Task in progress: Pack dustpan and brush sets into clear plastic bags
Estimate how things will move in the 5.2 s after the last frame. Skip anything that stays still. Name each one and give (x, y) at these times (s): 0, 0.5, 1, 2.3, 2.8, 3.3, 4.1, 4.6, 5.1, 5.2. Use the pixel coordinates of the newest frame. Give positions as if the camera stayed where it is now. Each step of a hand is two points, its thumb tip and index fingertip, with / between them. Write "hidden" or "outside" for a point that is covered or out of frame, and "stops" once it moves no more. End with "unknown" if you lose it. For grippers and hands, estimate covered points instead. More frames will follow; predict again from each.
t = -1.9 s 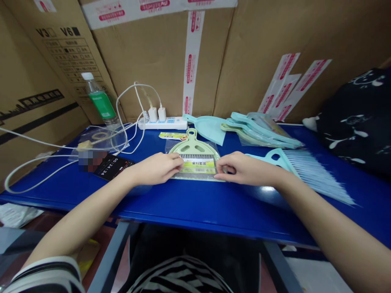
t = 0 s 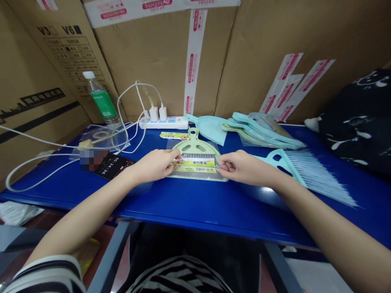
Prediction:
left hand: (170, 165)/(176, 163) (169, 164)/(177, 164) (168, 165)/(178, 164) (166, 168)/(178, 171) (168, 170)/(180, 173) (171, 170)/(192, 177) (169, 170)/(185, 177) (166, 168)/(181, 176) stops
right hand: (220, 171)/(231, 171) (223, 170)/(230, 171) (224, 168)/(229, 168) (227, 176)/(231, 175) (226, 176)/(218, 174) (225, 175)/(198, 180) (223, 174)/(202, 180) (226, 172)/(209, 181) (230, 170)/(217, 181) (231, 170)/(218, 181)

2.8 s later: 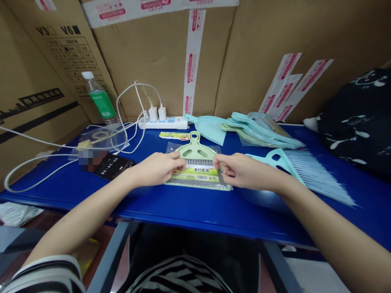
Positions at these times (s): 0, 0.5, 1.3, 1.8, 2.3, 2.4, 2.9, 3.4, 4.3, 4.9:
left hand: (167, 170)/(179, 173) (171, 170)/(191, 177) (169, 170)/(184, 177) (165, 168)/(180, 176) (163, 167)/(178, 176) (162, 167)/(178, 177) (160, 165)/(169, 176) (178, 168)/(168, 174) (182, 177)/(200, 175) (176, 175)/(192, 176)
right hand: (225, 176)/(217, 174) (224, 175)/(197, 180) (222, 174)/(202, 180) (225, 172)/(209, 181) (230, 170)/(216, 181) (230, 170)/(217, 181) (229, 168)/(224, 181) (220, 170)/(231, 179) (207, 178)/(203, 182) (216, 180)/(209, 182)

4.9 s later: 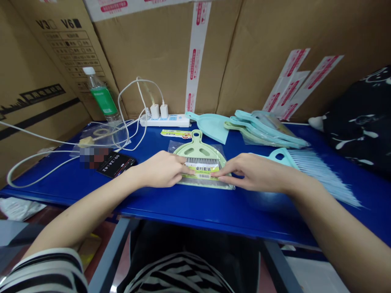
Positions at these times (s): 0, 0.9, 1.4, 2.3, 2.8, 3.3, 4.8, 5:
left hand: (178, 173)/(193, 174) (158, 165)/(175, 174) (159, 165)/(174, 175) (160, 168)/(175, 177) (169, 171)/(175, 177) (177, 173)/(194, 174) stops
right hand: (218, 178)/(211, 181) (222, 177)/(226, 185) (221, 177)/(229, 186) (217, 171)/(211, 175) (208, 176)/(195, 176) (208, 177)/(195, 176) (220, 173)/(202, 177) (220, 172)/(202, 177)

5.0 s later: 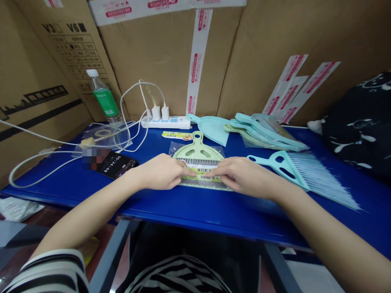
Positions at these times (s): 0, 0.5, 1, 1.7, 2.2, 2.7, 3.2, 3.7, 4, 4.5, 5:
left hand: (176, 175)/(197, 175) (170, 172)/(182, 178) (159, 167)/(171, 174) (159, 168)/(170, 174) (158, 168)/(171, 175) (158, 168)/(171, 175) (158, 168)/(170, 176) (158, 168)/(171, 175) (159, 168)/(172, 176) (173, 161)/(173, 164) (182, 167)/(176, 153)
right hand: (221, 174)/(203, 179) (221, 174)/(203, 179) (221, 175)/(203, 179) (224, 173)/(207, 179) (229, 174)/(212, 180) (236, 172)/(217, 180) (236, 171)/(221, 181) (236, 172)/(222, 180) (234, 171)/(222, 181) (223, 161)/(221, 160) (214, 170)/(211, 141)

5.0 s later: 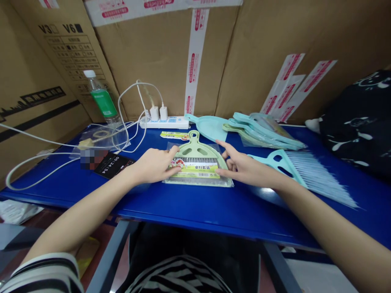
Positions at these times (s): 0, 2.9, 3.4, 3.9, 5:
bagged green dustpan and brush set: (196, 160) hidden hidden (271, 122) (268, 114)
left hand: (180, 167)/(174, 153) (187, 182)/(196, 176) stops

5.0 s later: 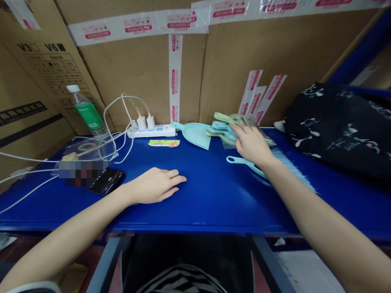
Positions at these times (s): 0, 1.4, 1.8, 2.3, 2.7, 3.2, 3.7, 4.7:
light blue hand brush: (264, 171) (264, 171) (264, 171) (254, 176) (240, 175) (244, 176) (236, 174) (187, 170)
light blue dustpan: (196, 134) (196, 134) (196, 134) (196, 134) (196, 134) (195, 138) (193, 159) (205, 178)
left hand: (176, 187)/(184, 182) (176, 188)/(184, 184) (176, 188)/(184, 183) (178, 185)/(182, 181) (184, 159)/(192, 152) (192, 152)/(193, 153) (191, 179)/(191, 181) (164, 160)/(167, 160)
right hand: (235, 138)/(226, 124) (227, 160)/(213, 150) (236, 159)/(217, 156) (218, 161)/(212, 159) (211, 159)/(206, 156) (211, 159)/(206, 156) (208, 155)/(202, 151) (174, 161)/(171, 159)

